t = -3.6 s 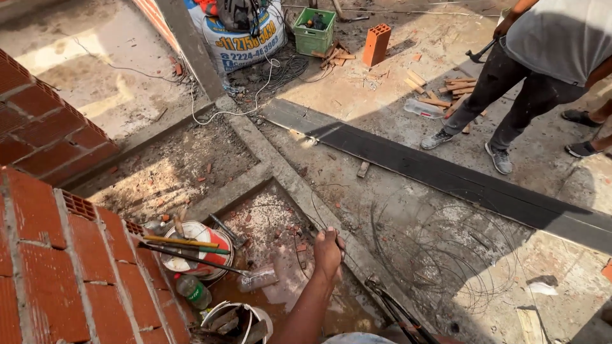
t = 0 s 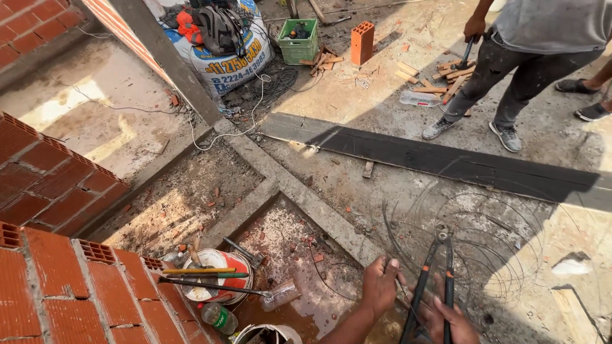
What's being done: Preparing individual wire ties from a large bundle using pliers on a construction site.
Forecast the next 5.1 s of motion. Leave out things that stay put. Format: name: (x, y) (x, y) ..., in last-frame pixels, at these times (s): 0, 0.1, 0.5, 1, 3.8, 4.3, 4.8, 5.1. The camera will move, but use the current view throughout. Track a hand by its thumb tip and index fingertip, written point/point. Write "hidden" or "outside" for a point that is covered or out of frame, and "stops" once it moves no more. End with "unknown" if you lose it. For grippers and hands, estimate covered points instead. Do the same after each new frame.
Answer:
long black pliers with orange bands: (436, 277) (475, 286) (397, 333) hidden hidden hidden hidden hidden
bunch of cut tie wire lengths: (392, 268) (371, 264) (323, 204) (373, 249) (307, 229) (301, 220) (278, 221) (250, 230)
left hand: (396, 259)/(399, 262) (375, 258)/(368, 254) (332, 202)/(329, 213) (380, 250)/(378, 245) (312, 234)/(311, 212) (306, 224)/(300, 203) (280, 224)/(282, 208) (261, 231)/(268, 226)
right hand: (444, 300)/(444, 278) (467, 292)/(475, 274) outside/(415, 338) (383, 318)/(379, 307) unknown

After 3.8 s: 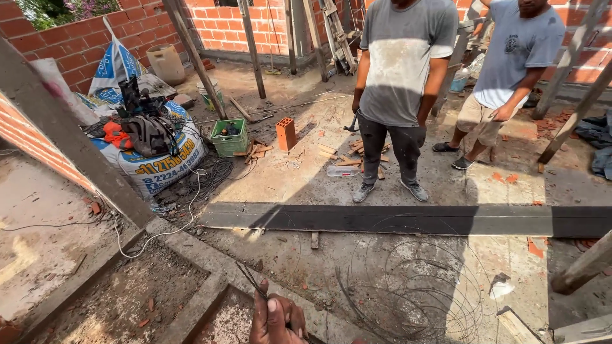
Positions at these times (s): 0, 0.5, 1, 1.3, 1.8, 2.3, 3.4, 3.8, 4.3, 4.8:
bunch of cut tie wire lengths: (266, 298) (258, 289) (236, 296) (208, 311) (165, 340) (259, 311) (245, 336) outside (211, 330) (215, 343)
left hand: (272, 301)/(267, 281) (264, 292)/(255, 274) (238, 297)/(239, 282) (220, 309)/(226, 303) (156, 331)/(153, 324) (229, 311)/(242, 295) (216, 328)/(225, 318) (237, 335)/(255, 336) (206, 320)/(224, 325) (213, 339)/(232, 343)

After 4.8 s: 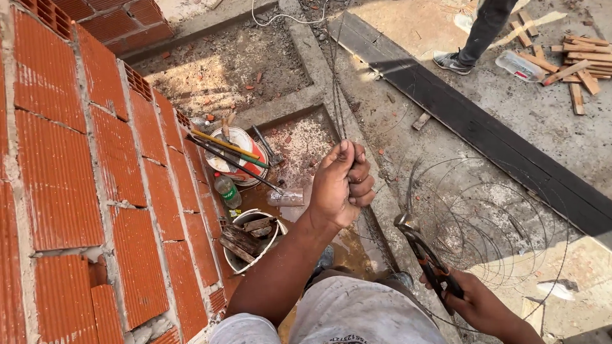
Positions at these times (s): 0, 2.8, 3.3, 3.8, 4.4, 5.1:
long black pliers with orange bands: (427, 260) hidden hidden (429, 249) (559, 248) hidden
bunch of cut tie wire lengths: (345, 148) hidden (367, 188) (418, 229) (383, 150) (423, 173)

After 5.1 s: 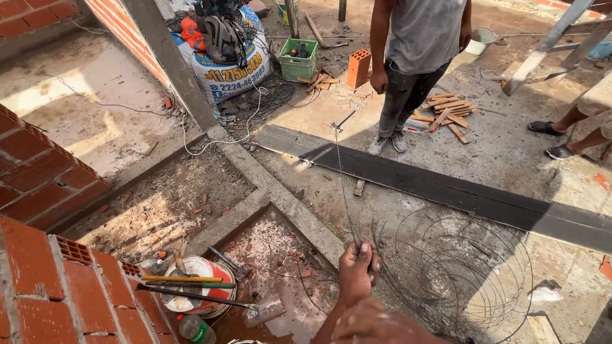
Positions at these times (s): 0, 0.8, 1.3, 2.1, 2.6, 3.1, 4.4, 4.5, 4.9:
bunch of cut tie wire lengths: (360, 248) (407, 240) (294, 226) (333, 259) (336, 262) (276, 261) (231, 266) (241, 263) (291, 272)
left hand: (364, 243)/(368, 245) (411, 327)/(409, 302) (286, 216)/(280, 203) (325, 244)/(327, 226) (326, 239)/(332, 240) (258, 231)/(263, 223) (218, 249)/(227, 252) (225, 248)/(236, 247) (287, 271)/(295, 283)

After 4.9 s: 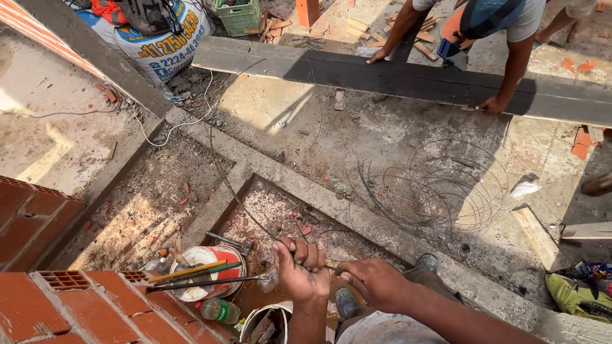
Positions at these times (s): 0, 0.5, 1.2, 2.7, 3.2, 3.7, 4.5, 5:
long black pliers with orange bands: hidden hidden (431, 265) (440, 300) hidden hidden (457, 316) (436, 283)
bunch of cut tie wire lengths: (285, 245) (288, 234) (261, 240) (352, 235) (365, 237) (375, 227) (372, 179) (370, 215)
left hand: (280, 245)/(292, 255) (283, 232)/(296, 239) (253, 232)/(269, 242) (350, 233)/(358, 235) (362, 236)/(369, 239) (373, 225)/(365, 225) (374, 179)/(370, 183) (377, 216)/(374, 220)
right hand: (343, 277)/(340, 272) (340, 288)/(343, 273) (446, 275)/(419, 261) (457, 318)/(468, 326) unknown

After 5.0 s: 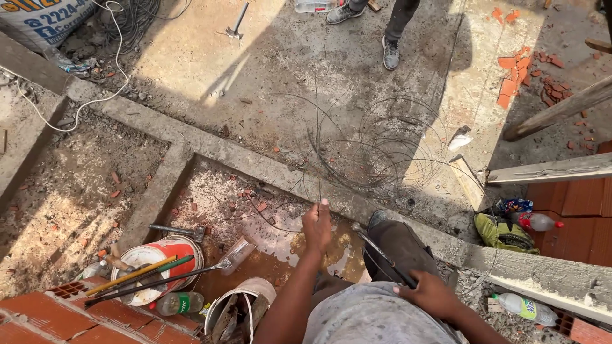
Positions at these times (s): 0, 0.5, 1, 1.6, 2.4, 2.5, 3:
long black pliers with orange bands: (387, 260) (369, 218) (367, 294) hidden hidden hidden hidden
bunch of cut tie wire lengths: (320, 201) (326, 230) (272, 209) (338, 264) (453, 197) (452, 208) (296, 214)
left hand: (328, 202)/(325, 203) (330, 228)/(343, 241) (279, 207)/(291, 206) (356, 269)/(332, 258) (466, 292)/(447, 279) (426, 266)/(419, 242) (283, 214)/(285, 199)
right hand: (392, 287)/(402, 284) (373, 233)/(366, 220) (404, 311)/(373, 286) (375, 327)/(354, 288) (462, 205)/(447, 203) (457, 221)/(447, 213) (445, 288)/(433, 285)

